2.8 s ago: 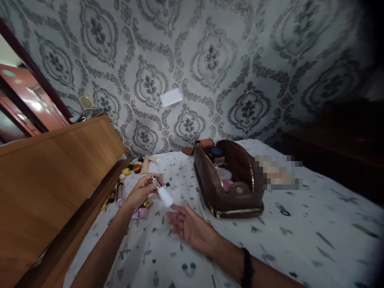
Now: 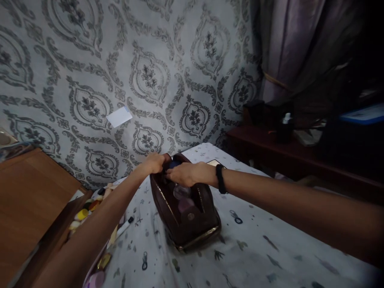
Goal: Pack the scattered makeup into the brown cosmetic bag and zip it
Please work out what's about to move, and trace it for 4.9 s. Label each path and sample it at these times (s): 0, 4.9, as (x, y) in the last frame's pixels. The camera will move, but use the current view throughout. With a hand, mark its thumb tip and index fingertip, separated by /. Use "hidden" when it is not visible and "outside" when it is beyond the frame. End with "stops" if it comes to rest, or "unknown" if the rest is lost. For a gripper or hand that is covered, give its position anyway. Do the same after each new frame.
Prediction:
left hand: (161, 169)/(163, 166) (122, 231)/(123, 216)

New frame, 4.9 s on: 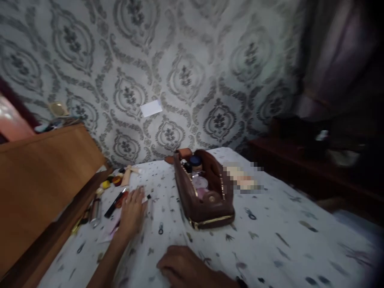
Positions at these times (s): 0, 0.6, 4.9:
left hand: (143, 203)/(144, 192) (138, 219)/(141, 205) (139, 176)/(142, 173)

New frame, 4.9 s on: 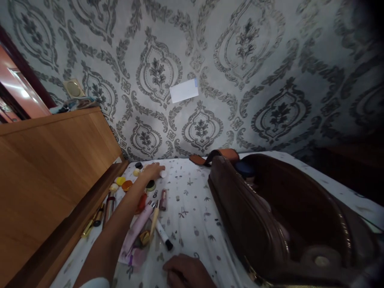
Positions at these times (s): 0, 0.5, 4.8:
left hand: (160, 174)/(164, 171) (147, 175)/(149, 175) (139, 181)/(147, 175)

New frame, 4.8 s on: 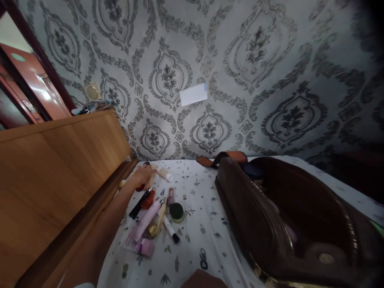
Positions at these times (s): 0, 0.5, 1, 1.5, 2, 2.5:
red jar with gold lid: (140, 187) (140, 187) (139, 184) (137, 182) (180, 239) (195, 258)
peach cosmetic tube: (149, 181) (155, 180) (162, 179) stops

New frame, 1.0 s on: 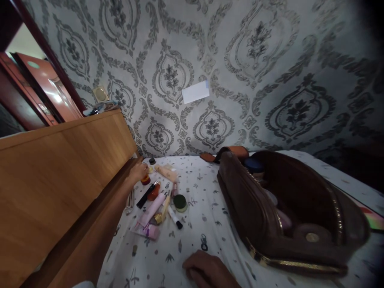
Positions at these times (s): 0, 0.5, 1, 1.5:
red jar with gold lid: (145, 179) (144, 177) (183, 224) (196, 240)
left hand: (147, 168)/(148, 169) (148, 178)/(144, 174) (182, 240)/(183, 210) (200, 258)/(195, 227)
right hand: (193, 269)/(183, 273) (189, 269)/(182, 271) (201, 239)/(190, 227) (204, 235)/(192, 240)

